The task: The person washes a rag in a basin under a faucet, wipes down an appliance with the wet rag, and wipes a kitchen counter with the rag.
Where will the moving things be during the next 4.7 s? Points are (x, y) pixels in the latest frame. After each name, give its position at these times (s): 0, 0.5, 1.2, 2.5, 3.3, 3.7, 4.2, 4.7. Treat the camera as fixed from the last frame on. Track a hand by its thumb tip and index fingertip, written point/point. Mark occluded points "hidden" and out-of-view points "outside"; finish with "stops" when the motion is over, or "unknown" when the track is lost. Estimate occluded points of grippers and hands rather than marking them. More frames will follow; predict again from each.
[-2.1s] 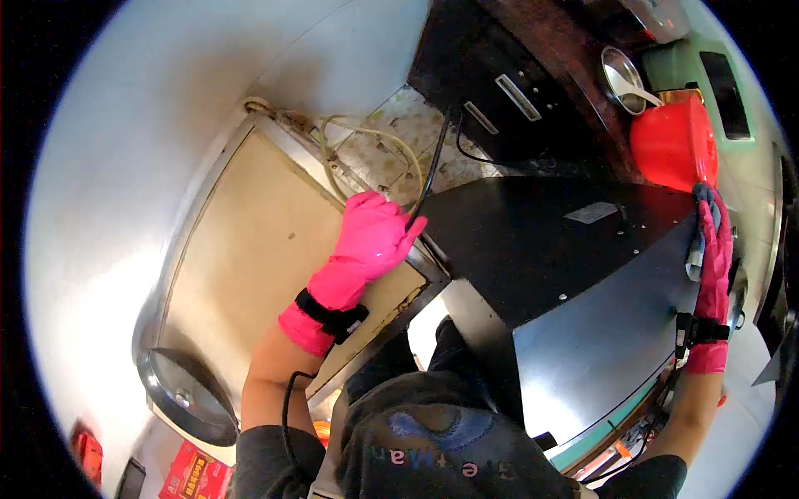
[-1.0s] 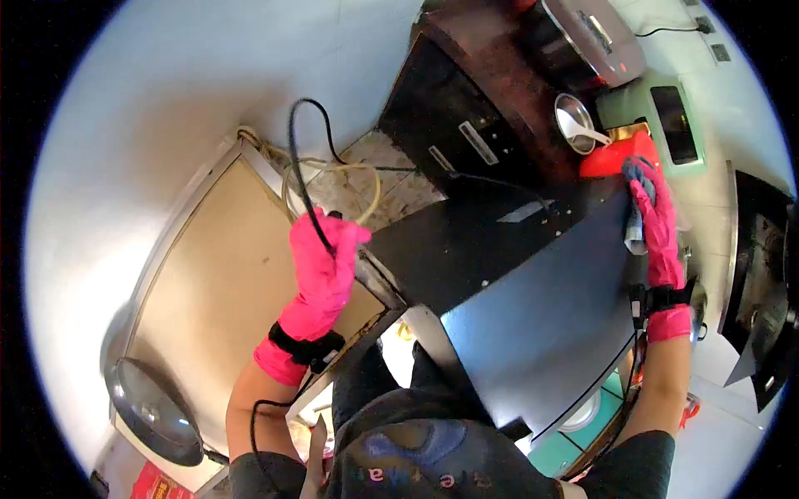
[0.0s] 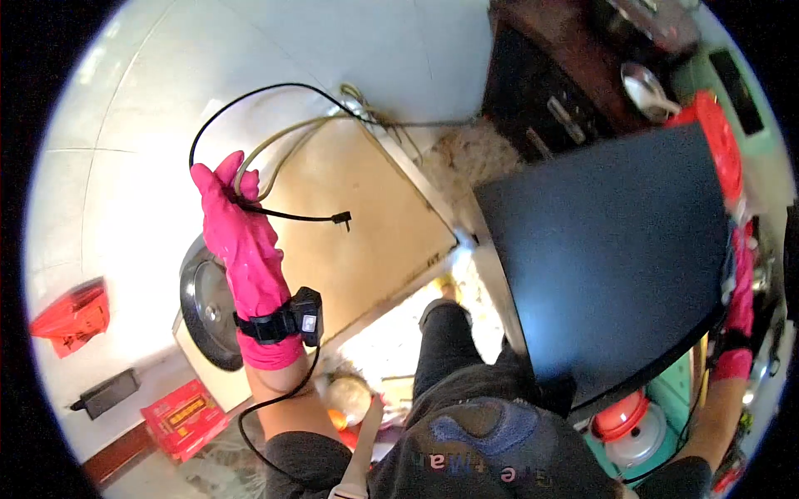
black box-shaped appliance: (605, 262) (578, 230) (539, 191) (513, 81) (481, 67) (483, 61) (494, 76) (494, 76)
blue-gray rag: (730, 268) (719, 254) (709, 183) (644, 53) (616, 23) (618, 24) (532, 18) (446, 22)
black power cord: (243, 97) (448, 237) (468, 229) (354, 142) (282, 125) (162, 72) outside outside
beige power cord: (287, 128) hidden hidden (361, 121) (318, 104) (239, 82) (326, 34) (352, 33)
left hand: (198, 167)/(228, 156) (451, 246)/(461, 286) (510, 217)/(484, 223) (399, 135)/(375, 131) (302, 118)/(311, 123) (177, 80)/(189, 90) unknown
right hand: (732, 247)/(735, 219) (742, 271)/(745, 240) (745, 234)/(762, 209) (644, 54)/(637, 26) (612, 23)/outside (616, 24)/outside outside outside/(311, 11)

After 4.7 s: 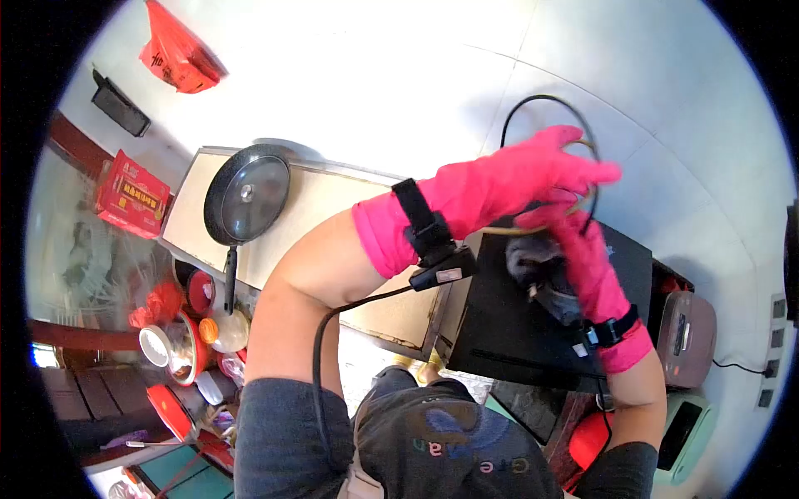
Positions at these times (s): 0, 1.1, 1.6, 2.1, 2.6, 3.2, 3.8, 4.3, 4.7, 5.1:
black power cord: (556, 100) (575, 105) (593, 121) (477, 117) (519, 102) (461, 251) (518, 280) (519, 304) (506, 288) (506, 288)
beige power cord: (524, 230) (587, 103) (566, 207) (539, 148) (581, 130) (601, 366) (647, 350) (638, 369) (632, 375) (632, 375)
left hand: (592, 185)/(582, 148) (546, 76)/(549, 59) (558, 184)/(565, 115) (373, 70)/(380, 83) (415, 116)/(399, 131) (468, 370)/(466, 356) (588, 367)/(597, 354) (565, 402)/(580, 387) (561, 412)/(584, 386) (549, 395)/(569, 369)
right hand: (549, 213)/(529, 220) (605, 171)/(595, 175) (601, 220)/(591, 217) (661, 242)/(654, 220) (704, 211)/(701, 204) (656, 320)/(652, 310) (662, 273)/(663, 263) (642, 308)/(649, 289) (659, 333)/(662, 308) (604, 315)/(622, 266)

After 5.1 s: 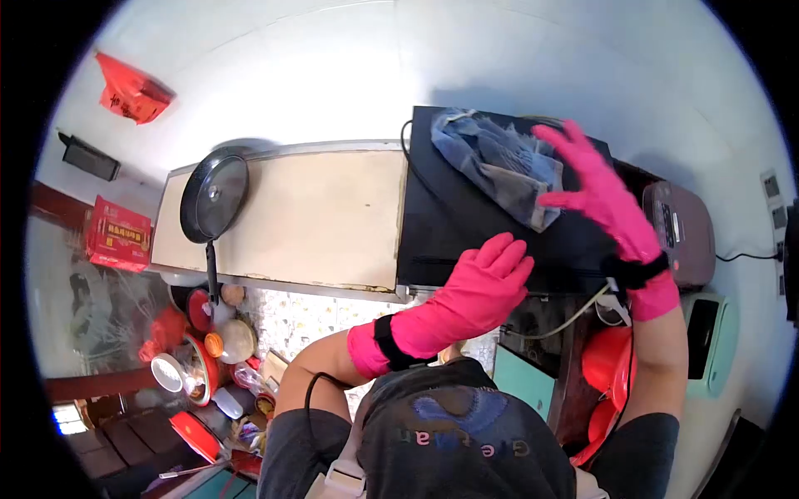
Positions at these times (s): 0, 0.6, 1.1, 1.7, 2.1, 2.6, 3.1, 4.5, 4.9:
blue-gray rag: (499, 166) (407, 184) (667, 235) (664, 194) (521, 236) (394, 262) (409, 178) (187, 162) (160, 246)
black frying pan with glass lid: (213, 196) (213, 196) (213, 196) (213, 196) (213, 196) (213, 196) (213, 196) (162, 332) (174, 346)
left hand: (520, 294)/(530, 256) (493, 302)/(512, 276) (507, 307)/(527, 273) (524, 292)/(528, 264) (299, 303)/(287, 286) (192, 312)/(193, 305) (200, 246)/(214, 253) (174, 358)/(177, 359) (189, 367)/(192, 368)
right hand: (548, 188)/(546, 131) (429, 215)/(421, 174) (684, 236)/(674, 218) (681, 217)/(686, 200) (518, 275)/(525, 229) (353, 303)/(360, 276) (368, 178)/(390, 159) (175, 181)/(172, 166) (153, 260)/(146, 256)

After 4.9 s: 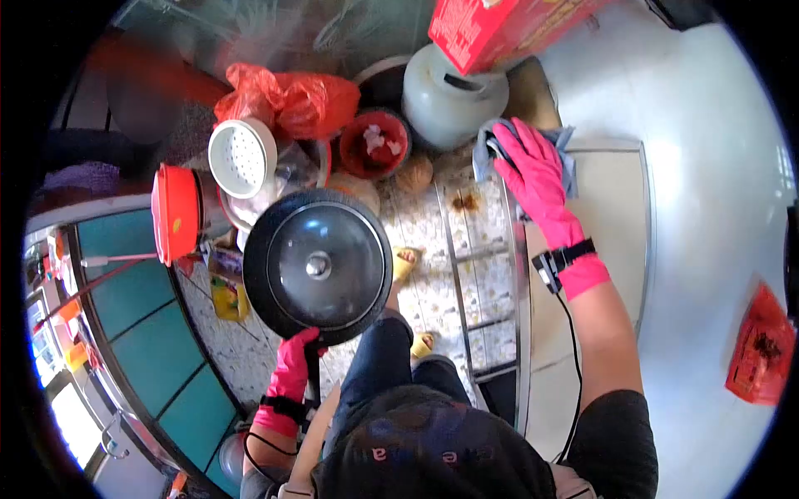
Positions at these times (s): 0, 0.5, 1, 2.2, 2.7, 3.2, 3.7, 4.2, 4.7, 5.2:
blue-gray rag: (524, 156) (540, 363) (558, 474) (601, 304) (520, 161) (639, 222) (575, 443) (500, 455) (519, 495) (518, 468)
black frying pan with glass lid: (318, 266) (363, 321) (430, 376) (370, 231) (327, 248) (342, 256) (381, 367) (543, 441) (526, 498) (398, 458)
left hand: (312, 327)/(314, 331) (339, 364)/(339, 362) (387, 398)/(387, 396) (332, 291)/(333, 291) (309, 308)/(311, 312) (323, 310)/(324, 310) (346, 393)/(352, 392) (452, 472)/(459, 458) outside/(472, 495) (346, 460)/(346, 457)
right hand: (499, 162)/(503, 127) (508, 384)/(510, 368) (537, 473)/(555, 471) (617, 316)/(641, 290) (492, 175)/(479, 149) (643, 234)/(648, 220) (575, 443)/(583, 438) (484, 450)/(517, 448) outside (490, 478)/(512, 470)

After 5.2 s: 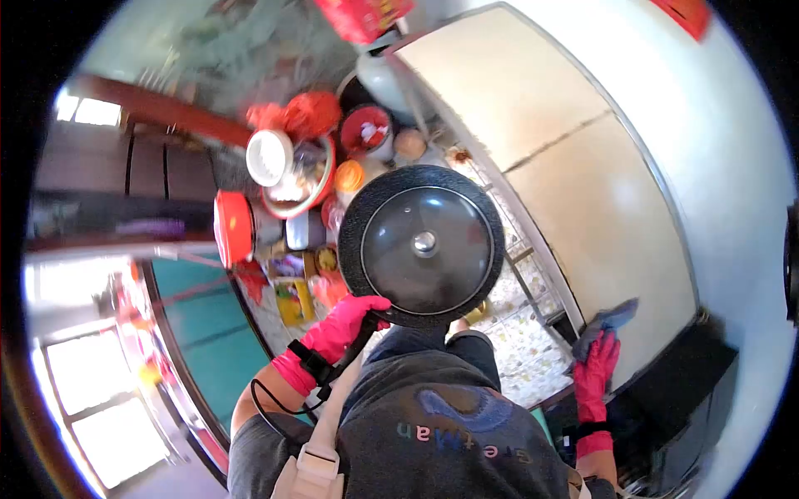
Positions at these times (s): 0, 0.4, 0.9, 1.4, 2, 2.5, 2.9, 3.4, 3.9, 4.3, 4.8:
blue-gray rag: (605, 328) (520, 208) (452, 87) hidden hidden hidden (425, 95) (462, 96) (557, 56) (660, 207) (668, 339)
black frying pan with glass lid: (422, 245) (348, 293) (336, 280) (337, 242) (342, 239) (349, 242) stops
left hand: (383, 298)/(386, 302) (343, 332)/(351, 335) (345, 308)/(351, 311) (348, 263)/(353, 265) (352, 256)/(363, 254) (358, 261)/(365, 263) (354, 265)/(364, 274) (349, 264)/(359, 273) (442, 108)/(440, 110) (449, 86)/(454, 103) (462, 85)/(460, 102)
right hand: (581, 360)/(599, 329) (530, 231)/(506, 194) (440, 76)/(427, 55) unknown

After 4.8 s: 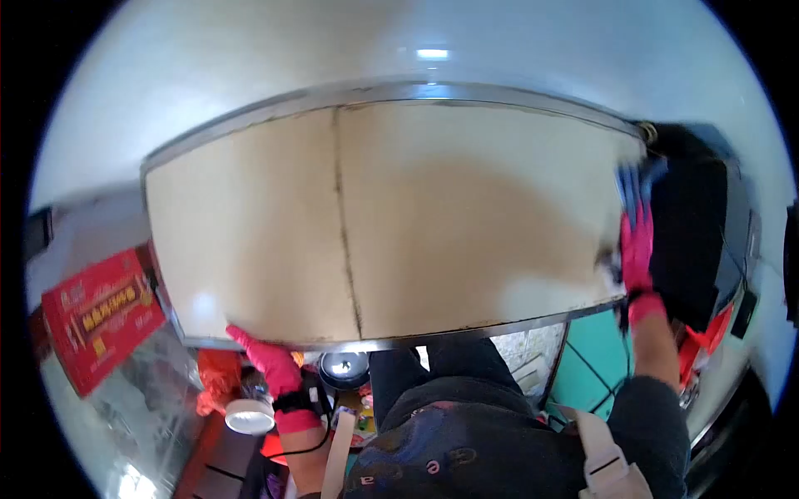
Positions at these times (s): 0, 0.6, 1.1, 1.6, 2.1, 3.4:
blue-gray rag: (634, 206) (347, 323) (199, 324) (270, 356) (509, 357) outside
left hand: (229, 328)/(246, 305) (268, 372)/(285, 344) (349, 431)/(362, 411) (370, 443)/(379, 422) (484, 440)/(492, 422) (513, 489)/(511, 478)
right hand: (626, 213)/(640, 195) (381, 353)/(352, 337) (193, 321)/(176, 335) (287, 350)/(263, 362) (534, 352)/(507, 360) outside

